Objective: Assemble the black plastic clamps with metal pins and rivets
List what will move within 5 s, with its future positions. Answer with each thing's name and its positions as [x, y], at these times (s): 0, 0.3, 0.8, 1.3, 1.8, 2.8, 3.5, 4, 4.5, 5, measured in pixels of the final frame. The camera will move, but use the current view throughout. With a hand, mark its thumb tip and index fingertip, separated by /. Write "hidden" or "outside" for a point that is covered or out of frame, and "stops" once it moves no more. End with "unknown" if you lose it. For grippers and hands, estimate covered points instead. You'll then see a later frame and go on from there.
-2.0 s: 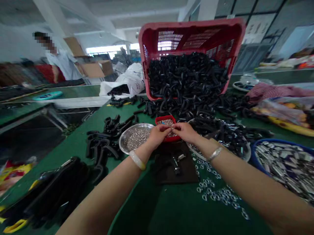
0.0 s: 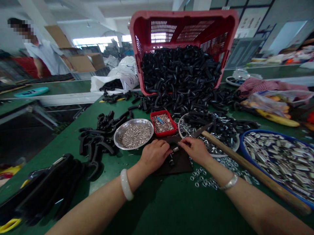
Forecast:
blue-handled metal pin tool: [161, 121] [161, 121] [161, 121] [161, 121] [161, 121] [161, 121] [159, 120] [177, 135] [176, 138] [173, 140]
left hand: [171, 152]/[168, 148] [174, 169]/[169, 147] [175, 169]/[169, 142] [175, 169]/[168, 141] [174, 168]/[170, 149] [167, 148]/[160, 148] [164, 145]/[160, 139] stops
right hand: [180, 144]/[179, 146] [179, 144]/[179, 145] [180, 154]/[174, 145] [177, 157]/[168, 147] [184, 152]/[176, 144] [177, 147]/[177, 148] [158, 122]/[160, 122] [173, 136]/[176, 134] [171, 141]/[174, 138] [169, 142]/[173, 141]

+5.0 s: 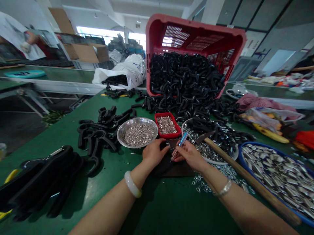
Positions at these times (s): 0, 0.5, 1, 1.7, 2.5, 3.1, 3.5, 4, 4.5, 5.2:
blue-handled metal pin tool: [181, 144] [184, 142] [184, 143] [177, 143] [180, 138] [185, 141] [176, 144] [183, 142] [190, 134] [161, 122]
left hand: [169, 146]/[165, 140] [169, 146]/[165, 141] [169, 146]/[165, 140] [168, 145]/[164, 140] [168, 145]/[164, 140] [168, 145]/[165, 140] [168, 145]/[165, 140] [168, 145]/[165, 140] [166, 146]/[168, 141] [145, 136]/[144, 137]
right hand: [177, 145]/[179, 144] [179, 143]/[182, 141] [179, 144]/[183, 141] [172, 147]/[175, 144] [174, 143]/[178, 139] [179, 142]/[184, 140] [172, 147]/[176, 142] [177, 143]/[181, 141] [182, 133]/[186, 131] [149, 133]/[150, 131]

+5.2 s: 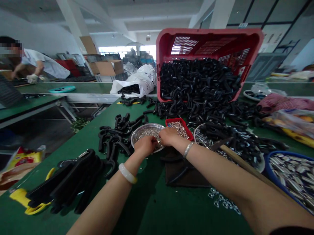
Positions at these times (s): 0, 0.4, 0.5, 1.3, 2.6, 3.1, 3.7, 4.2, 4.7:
black plastic spring clamp: [178, 163] [178, 163] [178, 163] [187, 163] [183, 170] [183, 170] [178, 163] [177, 164] [185, 164]
left hand: [157, 142]/[156, 142] [155, 139]/[154, 139] [155, 139]/[154, 139] [182, 154]/[181, 153] [188, 153]/[184, 155] [187, 155]/[184, 161] [173, 155]/[175, 154] [172, 156]/[173, 155] [183, 154]/[184, 154]
right hand: [161, 139]/[161, 137] [161, 138]/[160, 138] [162, 138]/[161, 139] [196, 154]/[194, 155] [186, 151]/[183, 150] [185, 153]/[185, 154] [187, 158]/[185, 159] [190, 160]/[185, 159] [196, 174]/[188, 164]

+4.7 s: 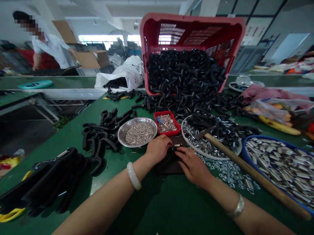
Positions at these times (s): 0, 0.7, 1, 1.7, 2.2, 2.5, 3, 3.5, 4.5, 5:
black plastic spring clamp: [171, 153] [172, 154] [172, 154] [178, 151] [178, 151] [177, 152] [176, 152] [171, 154] [111, 162] [15, 174]
wooden-handled hammer: [246, 167] [246, 167] [246, 167] [237, 159] [220, 166] [221, 157] [217, 164] [209, 163] hidden hidden
left hand: [170, 144]/[171, 144] [171, 145]/[170, 144] [170, 148]/[172, 146] [173, 157]/[176, 150] [173, 163]/[175, 150] [171, 162]/[175, 149] [170, 160]/[175, 148] [168, 160]/[165, 144] [109, 173]/[103, 152] [34, 152]/[24, 167]
right hand: [182, 162]/[175, 154] [182, 162]/[176, 154] [183, 162]/[176, 154] [246, 169]/[245, 167] [237, 185]/[227, 163] [242, 181]/[233, 157] [235, 183]/[219, 161] [226, 181]/[213, 159] unknown

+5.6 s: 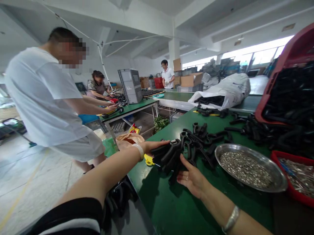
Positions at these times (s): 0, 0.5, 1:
bunch of black plastic clamps: [169, 155] [176, 165] [189, 193]
left hand: [169, 142]/[170, 154] [172, 173]/[166, 146] outside/[167, 176]
right hand: [182, 154]/[175, 162] [188, 184]/[190, 159] outside/[195, 183]

